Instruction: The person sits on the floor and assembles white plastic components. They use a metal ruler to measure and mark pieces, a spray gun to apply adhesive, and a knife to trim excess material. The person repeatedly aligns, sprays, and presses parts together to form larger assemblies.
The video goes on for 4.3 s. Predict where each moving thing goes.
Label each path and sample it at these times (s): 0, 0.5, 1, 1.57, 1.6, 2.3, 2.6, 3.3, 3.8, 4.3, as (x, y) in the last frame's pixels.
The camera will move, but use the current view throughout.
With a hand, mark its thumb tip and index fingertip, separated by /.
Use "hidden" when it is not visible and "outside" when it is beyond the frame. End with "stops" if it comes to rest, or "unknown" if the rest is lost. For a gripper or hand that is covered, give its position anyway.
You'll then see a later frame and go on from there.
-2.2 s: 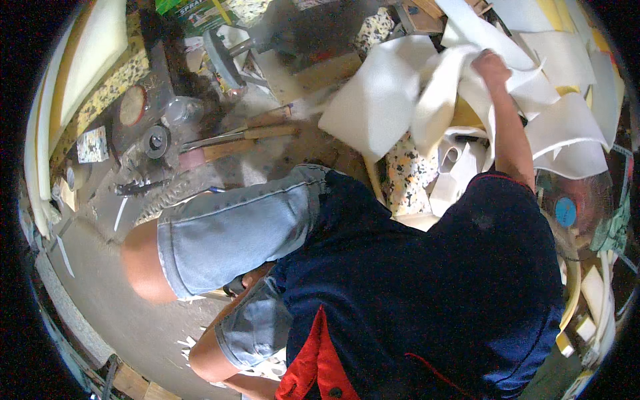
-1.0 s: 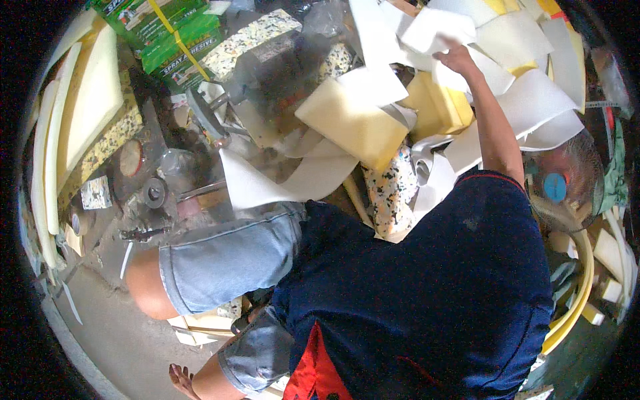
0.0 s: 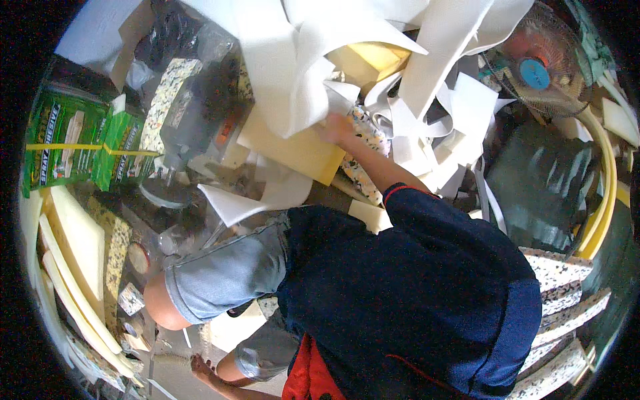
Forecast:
square white foam scrap: (472, 105) (472, 105) (482, 90) (262, 134) (262, 146) (245, 191) (245, 191) (245, 191) hidden hidden
large white foam sheet: (310, 85) (325, 81) (325, 81) (325, 81) (325, 81) (325, 81) (325, 81) (325, 81) (261, 130) (315, 54)
long white foam strip: (440, 45) (440, 45) (440, 45) (440, 45) (440, 45) (427, 47) (438, 33) (390, 101) (409, 62) (409, 62)
left hand: (191, 356)/(192, 356) (188, 329)/(189, 331) (187, 323)/(188, 323) (184, 323)/(185, 323) (185, 325)/(186, 324) (187, 332)/(188, 330) (185, 326)/(186, 325) (192, 341)/(190, 340) (205, 360)/(203, 358) (209, 369)/(207, 367)
right hand: (317, 127)/(327, 121) (408, 131)/(411, 133) (489, 106)/(489, 116) (306, 150)/(286, 127) (300, 162)/(282, 143) (426, 64)/(427, 66) (481, 26)/(474, 25) outside (257, 86)/(264, 68) outside

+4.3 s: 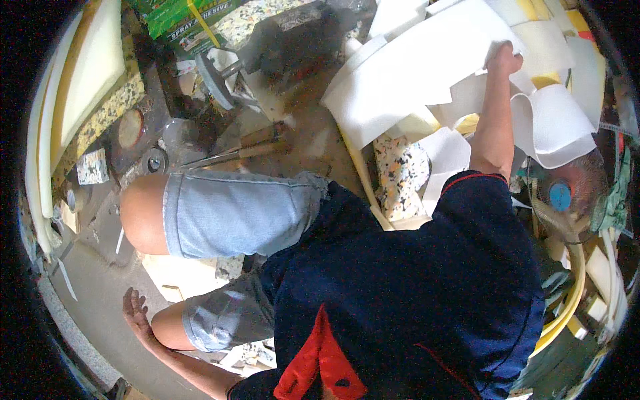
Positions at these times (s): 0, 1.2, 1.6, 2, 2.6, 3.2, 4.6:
rectangular white foam sheet: hidden hidden hidden (53, 208) (63, 291) (97, 286) (180, 266)
metal ruler: hidden hidden hidden hidden hidden (191, 312) (212, 290)
large white foam sheet: (420, 70) (465, 55) (466, 69) (466, 69) hidden hidden hidden
left hand: (132, 292)/(129, 288) (125, 281)/(123, 277) (97, 269)/(101, 256) (88, 267)/(85, 244) (93, 338)/(87, 307) (162, 322)/(166, 330) (203, 282)/(207, 279)
right hand: (507, 43)/(510, 46) (565, 66)/(563, 69) unknown

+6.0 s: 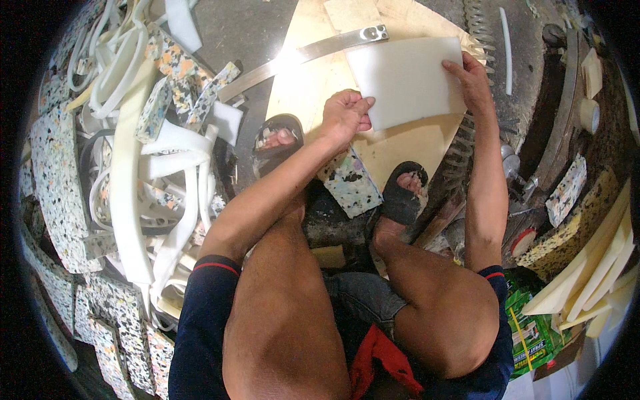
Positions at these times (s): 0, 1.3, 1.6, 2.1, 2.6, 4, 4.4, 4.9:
rectangular white foam sheet: (408, 80) (404, 77) (405, 77) (401, 77) (411, 74) (415, 75) (427, 73) (433, 51)
metal ruler: (300, 57) (300, 57) (300, 57) (300, 57) (300, 57) (303, 53) (303, 49) (249, 4)
left hand: (371, 100)/(368, 106) (369, 94)/(367, 100) (368, 94)/(367, 100) (366, 93)/(363, 103) (368, 91)/(367, 100) (297, 63)/(287, 46) (286, 65)/(283, 56) (242, 49)/(233, 38)
right hand: (444, 62)/(444, 54) (440, 57)/(441, 52) (438, 57)/(443, 50) (434, 48)/(458, 38) (367, 84)/(377, 50) (336, 106)/(351, 63) (334, 88)/(361, 51) (418, 243)/(426, 240)

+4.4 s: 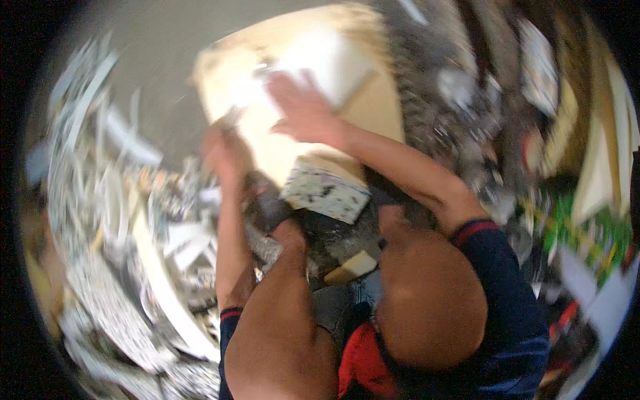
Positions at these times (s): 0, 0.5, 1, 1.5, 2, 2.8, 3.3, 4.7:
rectangular white foam sheet: (320, 68) (304, 52) (283, 33) stops
metal ruler: (238, 110) (172, 109) (224, 149) (228, 143) (218, 137) (231, 151) stops
small plywood block: (243, 66) (243, 66) (243, 66) (243, 66) (243, 66) (243, 66) (290, 101) (287, 103)
left hand: (228, 134)/(223, 128) (185, 146)/(175, 143) (243, 141)/(234, 125) (252, 136)/(240, 120) (243, 127)/(232, 111) (252, 116)/(239, 99) (267, 72)/(261, 61) (266, 70)/(261, 61)
right hand: (270, 129)/(270, 86) (436, 210)/(444, 203) (441, 272)/(449, 270) (449, 267)/(458, 259) (453, 232)/(465, 211) (342, 127)/(340, 104) (338, 121)/(335, 98) (332, 114)/(330, 97)

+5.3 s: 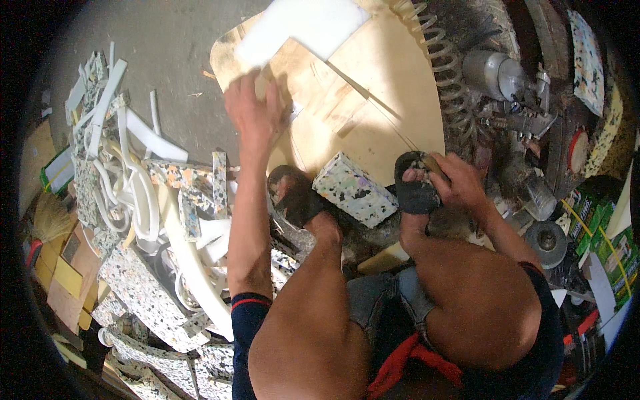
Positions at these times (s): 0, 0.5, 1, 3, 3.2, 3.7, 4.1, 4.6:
rectangular white foam sheet: (305, 25) (305, 25) (318, 25) (314, 22) (314, 22) outside (346, 43) (347, 41)
metal ruler: (250, 138) (224, 151) (165, 116) (193, 107) (189, 102) (183, 124) (205, 136) (220, 128)
small plywood block: (315, 90) (293, 98) (255, 120) (257, 115) (257, 115) (247, 112) (267, 81) (249, 100)
long knife with wooden handle: (392, 122) (394, 87) (353, 89) (344, 121) (316, 121) stops
small white foam offcut: hidden hidden (242, 59) (242, 59) (242, 59) (349, 96) (409, 128) (470, 201)
left hand: (280, 83)/(260, 69) (252, 136)/(249, 119) (203, 130)/(213, 110) (242, 119)/(228, 101) (220, 117)/(215, 100) (206, 128)/(209, 109) (229, 117)/(227, 101) (213, 123)/(212, 133)
right hand: (435, 177)/(433, 154) (423, 135)/(424, 116) (420, 137)/(414, 112) (411, 135)/(406, 113) (378, 103)/(372, 75) (299, 4)/outside (430, 140)/(430, 136) (374, 44)/(400, 6)

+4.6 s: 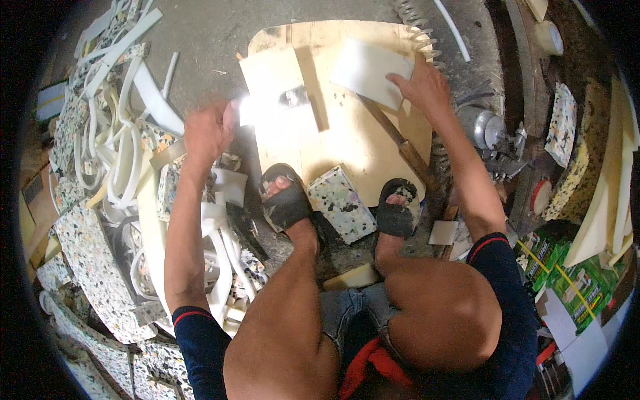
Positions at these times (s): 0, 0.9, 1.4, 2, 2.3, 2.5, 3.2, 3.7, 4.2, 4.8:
rectangular white foam sheet: (372, 72) (352, 49) (328, 70) (325, 72) (325, 73) (325, 73) (326, 73) (319, 73) (320, 73) (310, 81)
metal ruler: (235, 111) (253, 110) (251, 109) (253, 108) (253, 108) (253, 108) (251, 108) (265, 102) stops
small plywood block: (280, 92) (296, 132) stops
left hand: (234, 102)/(225, 113) (261, 88)/(259, 87) (270, 87)/(273, 85) (275, 89)/(280, 88) (276, 90)/(280, 89) (280, 89)/(281, 90) (294, 91)/(283, 93) (302, 86)/(291, 86) (302, 87)/(298, 87) (294, 90)/(287, 84)
right hand: (393, 81)/(422, 56) (382, 60)/(380, 50) (353, 83)/(355, 74) (349, 82)/(351, 74) (349, 83)/(350, 76) (349, 85)/(350, 77) (349, 88)/(357, 80) (341, 43)/(350, 20) (321, 47)/(331, 43) (312, 81)/(304, 49)

